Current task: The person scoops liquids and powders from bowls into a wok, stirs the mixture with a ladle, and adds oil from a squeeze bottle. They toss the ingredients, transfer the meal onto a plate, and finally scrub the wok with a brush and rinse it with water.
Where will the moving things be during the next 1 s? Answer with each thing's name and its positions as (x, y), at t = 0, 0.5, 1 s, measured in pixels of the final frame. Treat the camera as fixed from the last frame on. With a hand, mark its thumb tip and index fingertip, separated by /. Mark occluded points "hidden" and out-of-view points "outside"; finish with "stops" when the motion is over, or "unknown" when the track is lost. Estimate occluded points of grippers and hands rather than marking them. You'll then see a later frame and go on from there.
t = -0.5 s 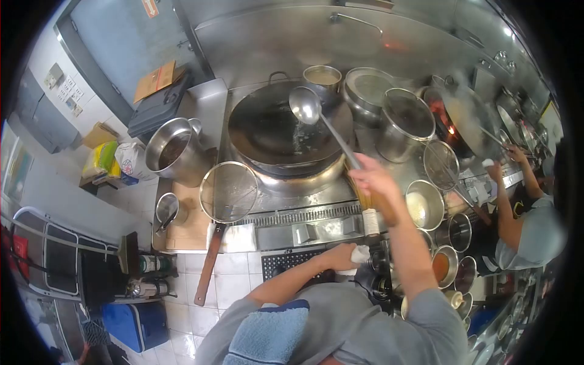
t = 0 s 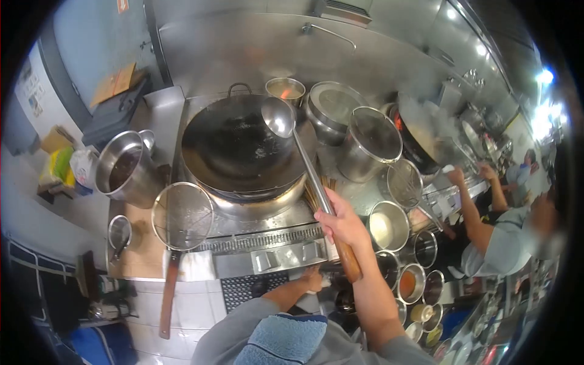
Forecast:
steel ladle with wooden handle: (308, 169) (303, 174) (139, 179)
small white cloth: (320, 281) (314, 282) (206, 337)
left hand: (320, 287)/(319, 277) (306, 285)/(306, 280) (213, 341)/(209, 333)
right hand: (317, 217)/(317, 188) (308, 216)/(310, 191) (147, 198)/(146, 189)

